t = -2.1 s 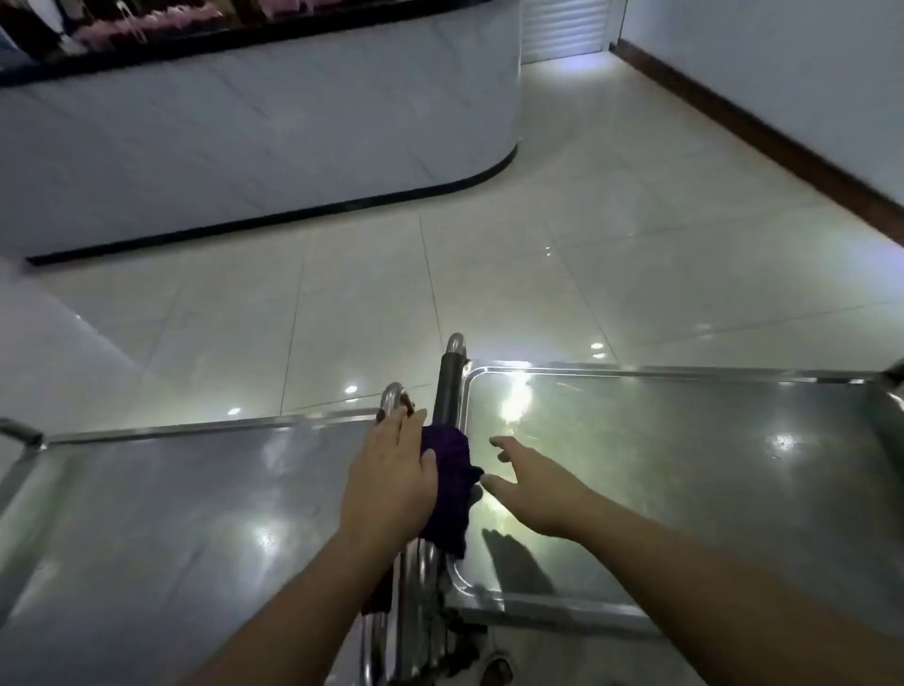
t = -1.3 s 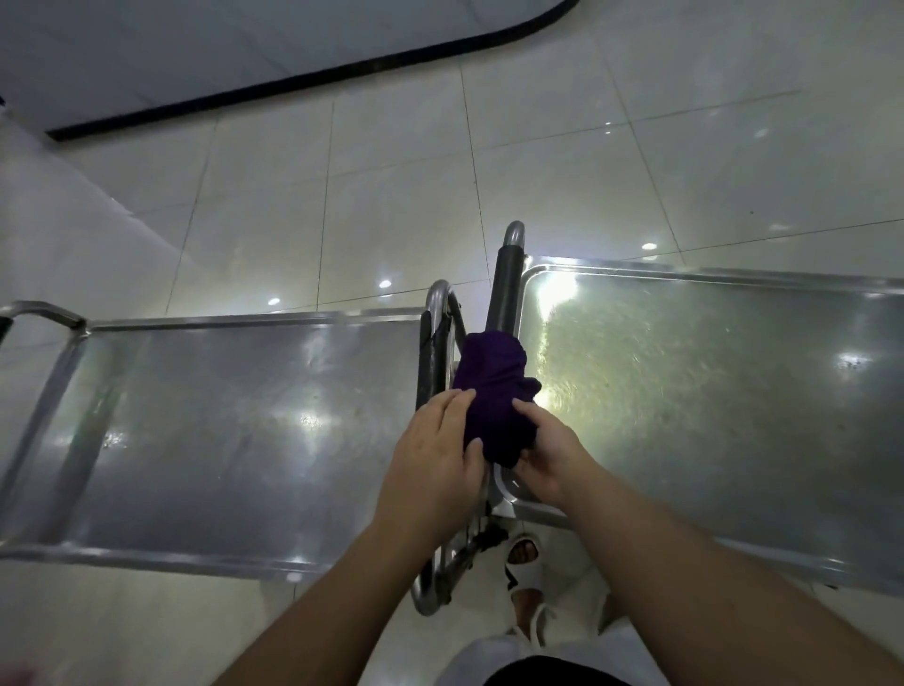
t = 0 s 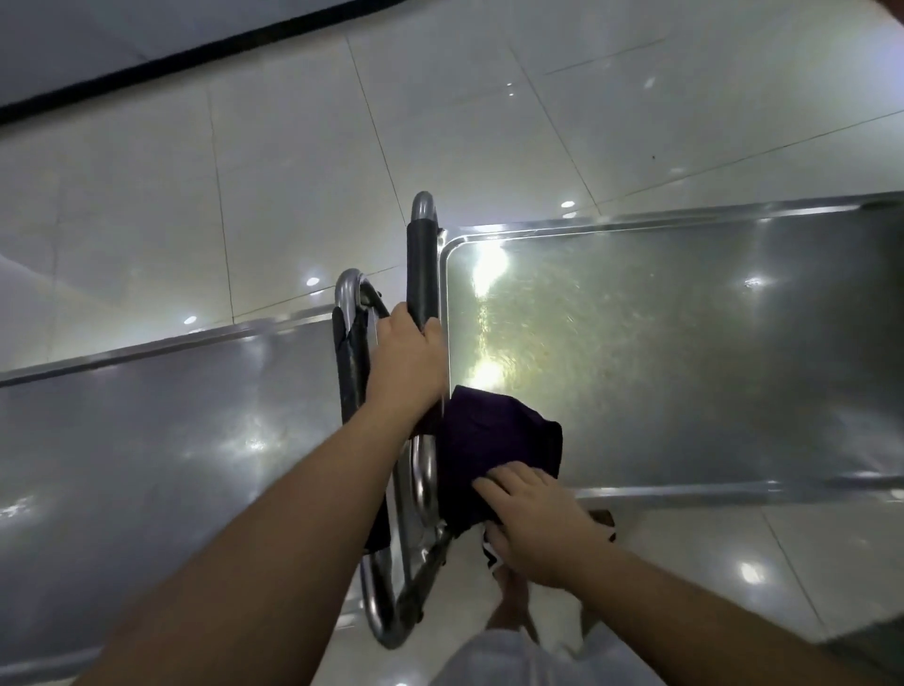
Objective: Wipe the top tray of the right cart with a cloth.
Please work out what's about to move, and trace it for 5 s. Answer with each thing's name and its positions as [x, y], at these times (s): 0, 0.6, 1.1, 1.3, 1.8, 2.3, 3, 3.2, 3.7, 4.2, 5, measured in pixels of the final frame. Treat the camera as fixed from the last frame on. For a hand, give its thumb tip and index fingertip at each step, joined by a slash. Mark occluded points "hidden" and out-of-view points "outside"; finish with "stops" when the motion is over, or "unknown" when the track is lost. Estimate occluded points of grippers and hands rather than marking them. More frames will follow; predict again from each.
purple cloth: [497, 450] [486, 333] [494, 260] [533, 349] [599, 426] [574, 253] [707, 387] [710, 267] [750, 346] [694, 445] [730, 365]
right hand: [487, 521]/[475, 477] [436, 361]/[439, 314] [458, 275]/[454, 246] [495, 371]/[486, 336] [552, 439]/[554, 392] [535, 267]/[532, 234] [661, 408]/[652, 364] [661, 273]/[663, 238] [701, 360]/[697, 318] [638, 456]/[646, 410] [679, 360]/[705, 325]

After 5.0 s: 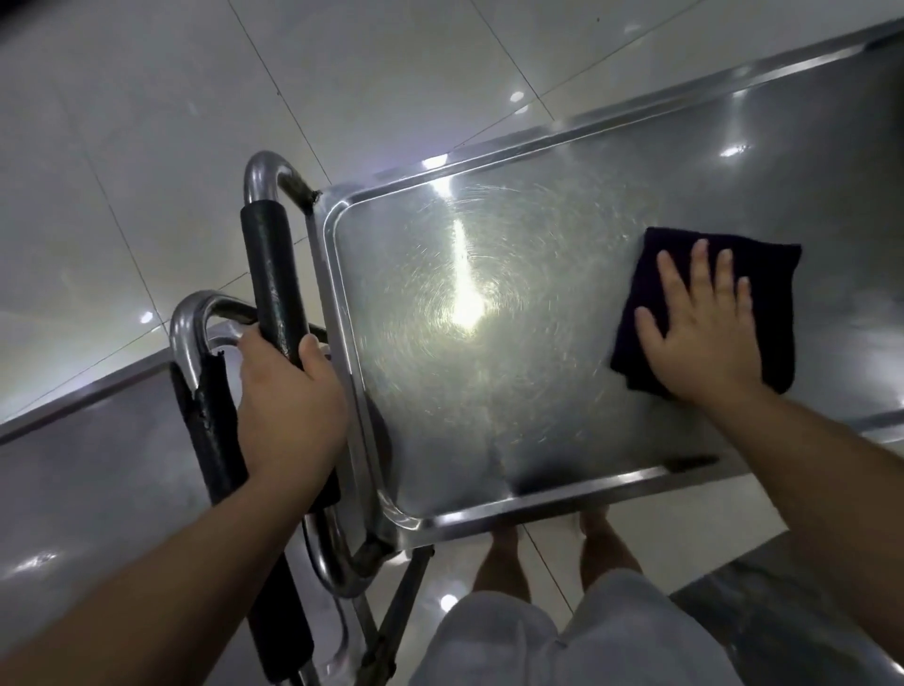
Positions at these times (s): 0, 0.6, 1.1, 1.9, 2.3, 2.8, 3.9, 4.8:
purple cloth: [709, 311] [415, 379] [685, 221] [547, 152] [378, 239] [604, 212] [707, 413] outside
left hand: [304, 334]/[282, 330] [300, 330]/[271, 322] [307, 327]/[272, 310] [305, 324]/[275, 309] [305, 329]/[280, 316] [301, 328]/[280, 323] [491, 382]/[471, 330] [658, 348]/[591, 295]
right hand: [645, 313]/[673, 259] [367, 401]/[355, 354] [631, 194]/[663, 156] [494, 138]/[517, 99] [318, 254]/[317, 210] [550, 215]/[560, 169] [649, 425]/[645, 370] outside

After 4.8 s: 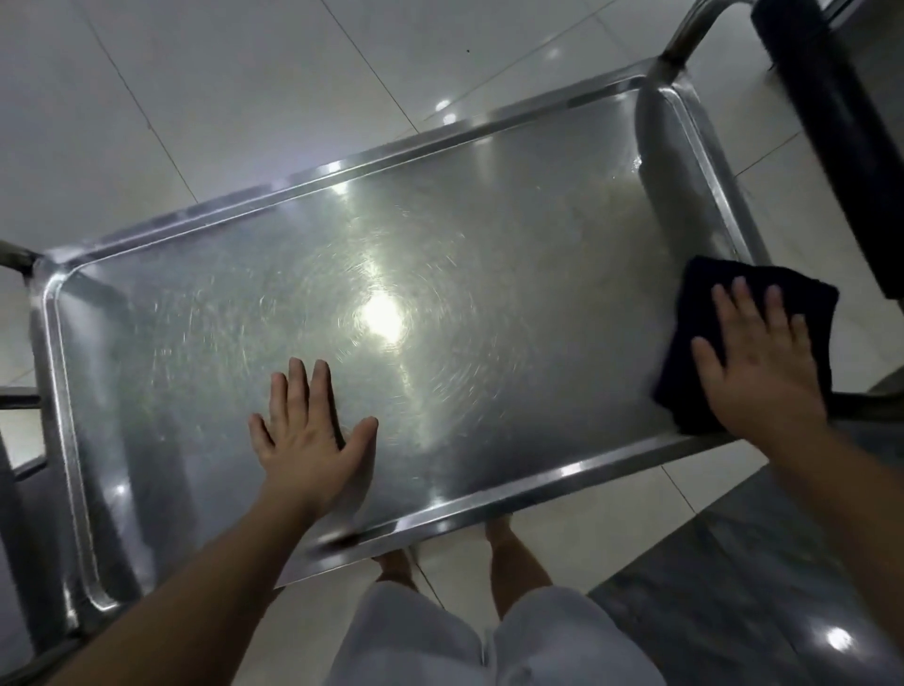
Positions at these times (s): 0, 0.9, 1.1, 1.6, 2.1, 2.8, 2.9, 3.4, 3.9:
purple cloth: [749, 347] [673, 241] [677, 245] [390, 307] [656, 185] [474, 160] [559, 133] [704, 254] [697, 336]
right hand: [705, 342]/[729, 296] [623, 237]/[641, 193] [620, 235]/[649, 193] [350, 333]/[328, 291] [596, 177]/[623, 137] [425, 165]/[419, 120] [509, 130]/[517, 83] [664, 256]/[674, 209] [644, 352]/[640, 302]

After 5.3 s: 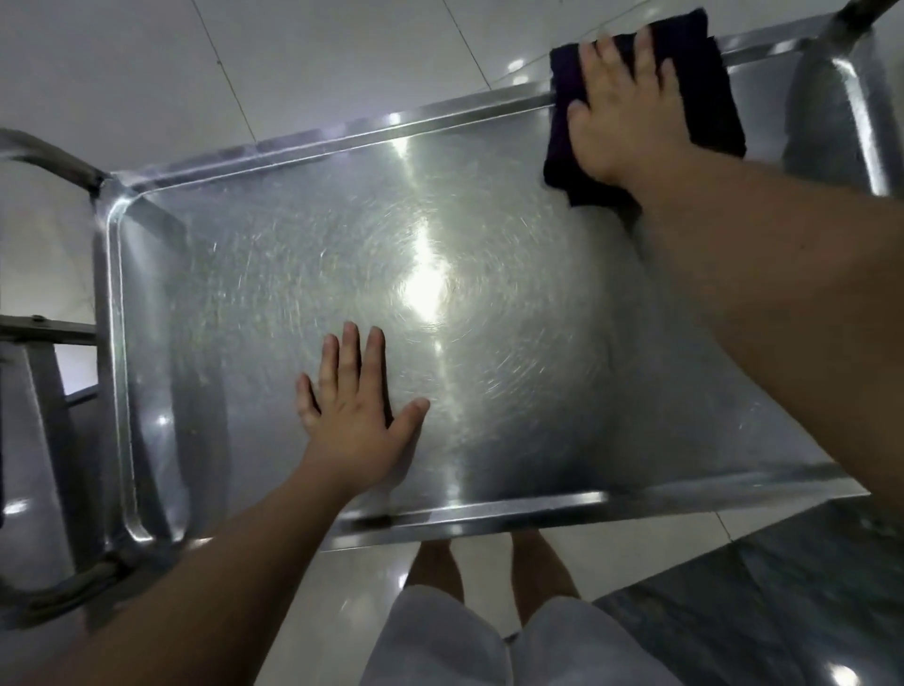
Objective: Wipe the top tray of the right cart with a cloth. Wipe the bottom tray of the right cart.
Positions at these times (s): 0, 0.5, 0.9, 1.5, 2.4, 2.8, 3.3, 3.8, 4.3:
purple cloth: [643, 113] [600, 456] [528, 185] [511, 405] [579, 515] [582, 653] outside outside outside
left hand: [420, 398]/[370, 327] [417, 402]/[364, 333] [418, 396]/[365, 330] [412, 394]/[366, 332] [389, 404]/[367, 359] [401, 598]/[388, 525] outside/[237, 667] outside outside
right hand: [580, 104]/[594, 45] [552, 511]/[534, 446] [468, 201]/[463, 148] [464, 450]/[443, 392] [534, 562]/[526, 508] [535, 614]/[538, 587] outside outside outside

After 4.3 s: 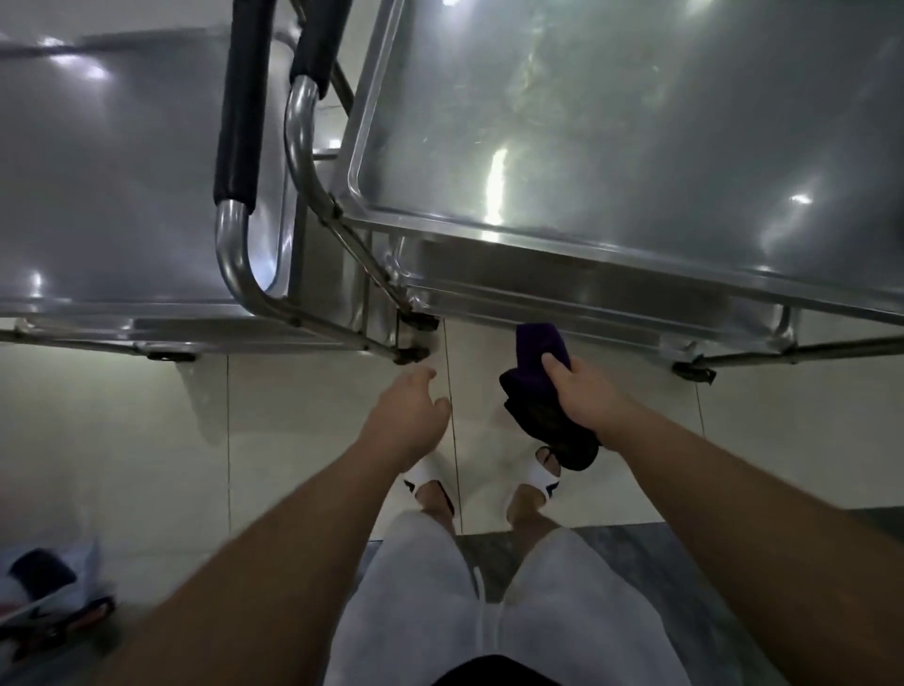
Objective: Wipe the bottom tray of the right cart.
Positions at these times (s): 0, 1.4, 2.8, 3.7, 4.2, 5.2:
purple cloth: [547, 399] [449, 262] [524, 256] [513, 255] [492, 273] [608, 298]
left hand: [443, 396]/[431, 367] [374, 249]/[373, 250] [374, 267]/[379, 278] [375, 275]/[377, 284] stops
right hand: [546, 350]/[534, 372] [449, 245]/[452, 246] [502, 240]/[517, 219] [490, 243]/[500, 219] [467, 264]/[479, 239] [583, 284]/[601, 262]

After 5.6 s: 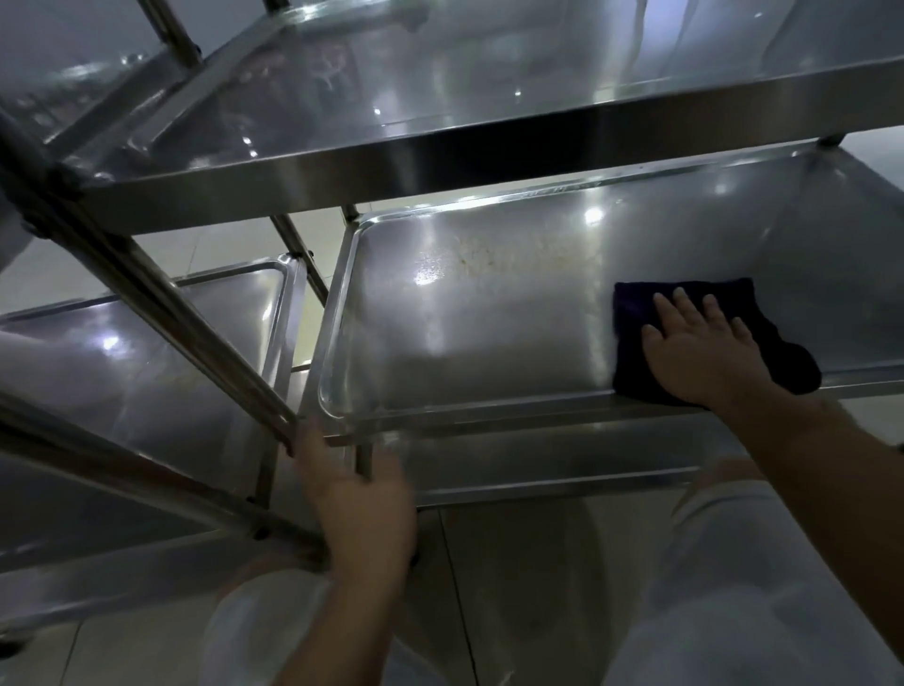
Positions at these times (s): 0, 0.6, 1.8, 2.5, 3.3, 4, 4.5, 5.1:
purple cloth: [702, 341] [701, 341] [667, 311] [797, 342] [895, 368] outside [723, 353] [739, 374]
left hand: [383, 441]/[328, 407] [585, 344]/[574, 321] [584, 360]/[570, 339] [582, 360]/[570, 343] [586, 362]/[572, 347] [585, 359]/[570, 343] [585, 359]/[571, 343] [574, 377]/[571, 388]
right hand: [651, 325]/[660, 293] [647, 330]/[653, 292] [636, 304]/[620, 272] [731, 338]/[738, 302] [880, 351]/[884, 377] [856, 324]/[869, 297] [659, 350]/[666, 303] [669, 360]/[671, 355]

